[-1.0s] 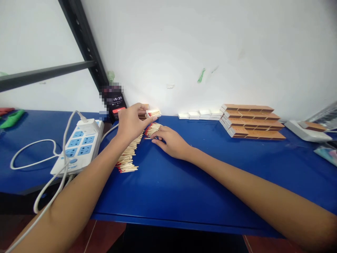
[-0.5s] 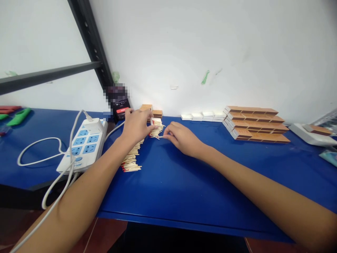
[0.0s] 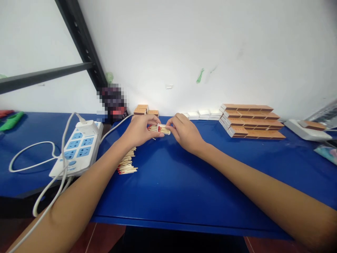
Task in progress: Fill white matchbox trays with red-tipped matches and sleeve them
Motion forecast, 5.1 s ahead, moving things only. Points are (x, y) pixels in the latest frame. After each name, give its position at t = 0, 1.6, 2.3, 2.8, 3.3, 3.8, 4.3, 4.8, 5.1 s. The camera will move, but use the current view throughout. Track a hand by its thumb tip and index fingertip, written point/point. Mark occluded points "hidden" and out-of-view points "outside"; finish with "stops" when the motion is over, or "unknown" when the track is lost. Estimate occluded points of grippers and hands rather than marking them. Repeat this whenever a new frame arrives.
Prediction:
white matchbox tray: (164, 129) hidden (159, 118) (153, 113) (158, 120) (163, 126) (152, 114) stops
red-tipped match: hidden hidden hidden hidden (153, 139) (163, 124) hidden hidden hidden
right hand: (167, 126)/(167, 128) (161, 135)/(162, 137) (169, 119)/(168, 121) (154, 138)/(153, 138) (158, 136)/(160, 138) (166, 123)/(166, 126) (156, 135)/(154, 134) (153, 138)/(152, 137) (154, 140)/(155, 142)

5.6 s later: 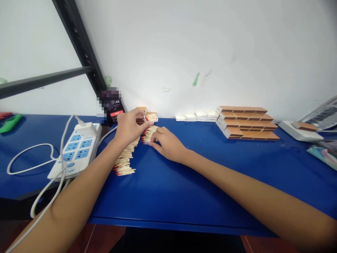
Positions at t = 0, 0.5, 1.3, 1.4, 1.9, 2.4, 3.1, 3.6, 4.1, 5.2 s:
white matchbox tray: (151, 118) (151, 122) (151, 117) (150, 116) (151, 117) (152, 119) (152, 119) (153, 120) (158, 128) (154, 121)
red-tipped match: hidden hidden hidden hidden (145, 145) (156, 144) (156, 145) (157, 146) (162, 128) hidden
left hand: (153, 122)/(147, 117) (152, 126)/(147, 120) (154, 123)/(147, 117) (153, 121)/(146, 117) (153, 122)/(146, 117) (155, 124)/(147, 118) (155, 124)/(147, 118) (156, 125)/(148, 119) (160, 134)/(154, 126) (156, 126)/(150, 120)
right hand: (150, 143)/(152, 144) (155, 140)/(157, 142) (155, 135)/(156, 136) (151, 141)/(152, 142) (150, 143)/(152, 145) (161, 142)/(164, 145) (160, 141)/(162, 144) (160, 143)/(162, 146) (167, 128)/(168, 129) (152, 146)/(155, 149)

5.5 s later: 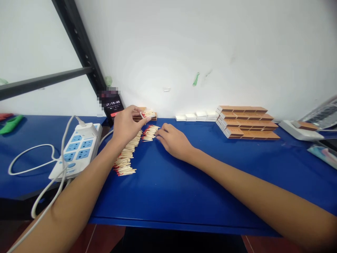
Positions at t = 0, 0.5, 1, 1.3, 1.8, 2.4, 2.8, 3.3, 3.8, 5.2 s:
white matchbox tray: (148, 115) (149, 115) (149, 116) (149, 116) (151, 117) (157, 126) (162, 129) (158, 124) (151, 118) (158, 129)
red-tipped match: hidden hidden (146, 143) (145, 147) (151, 146) (160, 125) hidden hidden hidden hidden
red-tipped match: hidden hidden (146, 144) (145, 147) (153, 148) (159, 143) (159, 143) (159, 143) (148, 143) hidden
left hand: (150, 118)/(144, 114) (151, 119)/(144, 115) (152, 120)/(145, 117) (152, 120)/(144, 117) (153, 122)/(146, 117) (159, 132)/(153, 124) (165, 134)/(158, 127) (161, 130)/(153, 123) (154, 123)/(147, 117) (160, 134)/(154, 127)
right hand: (158, 137)/(157, 138) (151, 142)/(151, 143) (151, 144)/(150, 144) (151, 145)/(152, 146) (159, 145)/(158, 144) (165, 124)/(166, 126) (163, 127)/(166, 128) (162, 129)/(164, 130) (151, 141)/(153, 142) (167, 126)/(167, 127)

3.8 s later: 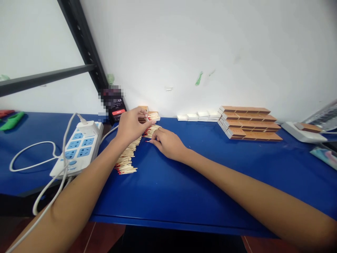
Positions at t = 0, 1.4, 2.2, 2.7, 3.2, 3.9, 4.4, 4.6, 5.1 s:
white matchbox tray: (153, 117) (160, 128) (155, 119) (151, 115) (170, 135) (185, 153) stops
red-tipped match: hidden hidden hidden hidden (180, 144) (186, 151) hidden hidden hidden
left hand: (156, 122)/(149, 116) (162, 133)/(156, 126) (158, 124)/(151, 120) (152, 120)/(146, 116) (171, 139)/(165, 133) (183, 161)/(181, 151) (183, 158)/(180, 151) (182, 153)/(179, 153) (186, 157)/(184, 152)
right hand: (152, 141)/(154, 141) (169, 125)/(169, 127) (164, 128)/(163, 130) (151, 136)/(151, 139) (187, 141)/(186, 145) (193, 152)/(193, 155) (195, 154)/(196, 154) (195, 156)/(196, 157) (194, 152)/(193, 153)

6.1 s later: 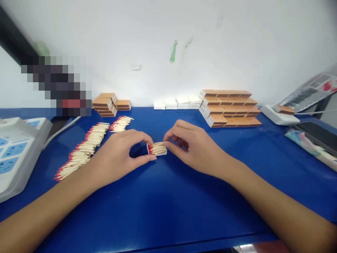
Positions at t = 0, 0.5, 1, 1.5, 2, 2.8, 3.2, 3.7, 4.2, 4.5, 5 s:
left hand: (156, 155)/(153, 146) (151, 151)/(152, 151) (152, 152)/(152, 155) (156, 161)/(154, 153) (155, 161)/(153, 156) (155, 160)/(155, 150) (155, 159)/(158, 154) (157, 160)/(162, 154) stops
right hand: (168, 142)/(166, 144) (168, 149)/(168, 151) (164, 151)/(165, 154) (167, 146)/(163, 147) (166, 148)/(163, 149) (166, 147)/(162, 148) (166, 148)/(164, 148) (165, 148)/(165, 150) (164, 153)/(161, 156) (167, 152)/(164, 153) (166, 151)/(167, 154)

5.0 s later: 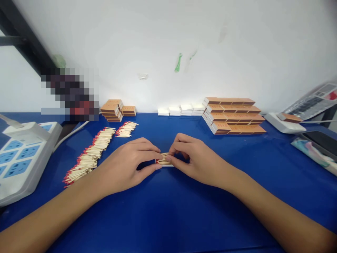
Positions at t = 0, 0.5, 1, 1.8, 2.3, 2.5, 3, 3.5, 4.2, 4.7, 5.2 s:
left hand: (161, 164)/(165, 161) (161, 166)/(164, 163) (161, 166)/(159, 163) (160, 168)/(160, 163) (160, 169)/(162, 158) (160, 168)/(161, 158) (159, 168)/(161, 158) (159, 170)/(163, 155) (160, 170)/(160, 162) stops
right hand: (170, 157)/(171, 160) (171, 156)/(170, 157) (172, 160)/(172, 161) (170, 162)/(168, 163) (170, 162)/(168, 164) (170, 164)/(159, 167) (174, 167)/(159, 174) (176, 165)/(161, 171) (178, 160)/(169, 164) (173, 160)/(164, 162) (173, 158)/(167, 162)

